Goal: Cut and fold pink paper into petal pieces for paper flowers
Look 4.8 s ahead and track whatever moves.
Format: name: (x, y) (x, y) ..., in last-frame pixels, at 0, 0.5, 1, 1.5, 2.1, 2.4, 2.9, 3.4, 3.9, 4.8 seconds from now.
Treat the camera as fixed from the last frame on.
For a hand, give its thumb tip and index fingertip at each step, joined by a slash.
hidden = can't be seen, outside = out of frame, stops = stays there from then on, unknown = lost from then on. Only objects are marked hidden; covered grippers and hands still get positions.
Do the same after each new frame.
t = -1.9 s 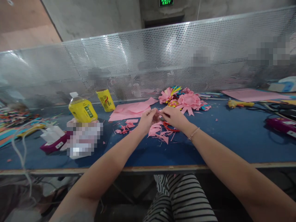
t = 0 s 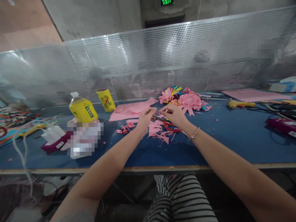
right hand: (161, 112)/(161, 113) (162, 113)/(159, 114) (161, 115)/(158, 113) (162, 113)/(158, 112) (160, 114)/(159, 113) (160, 113)/(160, 113) (160, 114)/(159, 115) (160, 113)/(160, 114) (159, 113)/(163, 105) (161, 111)/(161, 105)

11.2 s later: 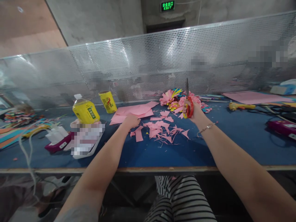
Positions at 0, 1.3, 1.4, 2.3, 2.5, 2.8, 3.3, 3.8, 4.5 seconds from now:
scissors with red and yellow handles: (188, 102) (178, 111) (177, 112) (173, 120) stops
left hand: (140, 119)/(137, 121) (133, 113)/(137, 109) (129, 116)/(133, 114) (135, 137)/(131, 130) (130, 134)/(130, 130) (131, 129)/(131, 125) (133, 126)/(134, 125) (131, 131)/(131, 128) (131, 135)/(133, 131)

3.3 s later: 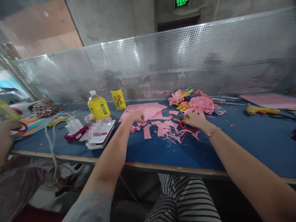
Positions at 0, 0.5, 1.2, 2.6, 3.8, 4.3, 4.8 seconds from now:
left hand: (142, 123)/(143, 123) (139, 128)/(139, 125) (139, 132)/(141, 128) (131, 128)/(132, 127) (147, 121)/(144, 119) (140, 114)/(140, 114) (135, 114)/(134, 110)

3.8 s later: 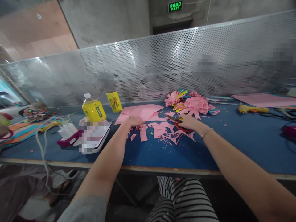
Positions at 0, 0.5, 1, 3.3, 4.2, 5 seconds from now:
small folded pink paper petal: hidden hidden hidden (159, 115) (167, 119) (162, 118)
scissors with red and yellow handles: (178, 122) (178, 122) (177, 120) (176, 113) stops
yellow hot glue gun: (252, 110) (252, 110) (252, 110) (242, 71) (206, 102) (188, 115)
left hand: (143, 123)/(140, 121) (136, 116)/(137, 116) (131, 116)/(130, 112) (162, 114)/(158, 115) (170, 121)/(169, 118) (165, 118)/(163, 118)
right hand: (178, 124)/(179, 121) (179, 124)/(179, 121) (179, 121)/(177, 117) (239, 82)/(241, 79) (202, 111)/(204, 108) (188, 121)/(192, 113)

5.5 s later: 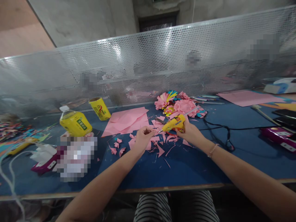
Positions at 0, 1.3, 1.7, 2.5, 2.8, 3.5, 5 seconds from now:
small folded pink paper petal: (154, 131) (128, 116) (120, 119) (143, 127) (142, 127) (147, 129) (150, 131)
yellow hot glue gun: (176, 124) hidden (182, 126) stops
small folded pink paper petal: (119, 141) (119, 141) (119, 142) (155, 126) (158, 125) (155, 130) (155, 131)
left hand: (156, 131)/(154, 132) (131, 114)/(129, 114) (122, 117)/(119, 118) (144, 126)/(144, 127) (144, 127)/(143, 127) (146, 128)/(145, 130) (149, 131)/(147, 131)

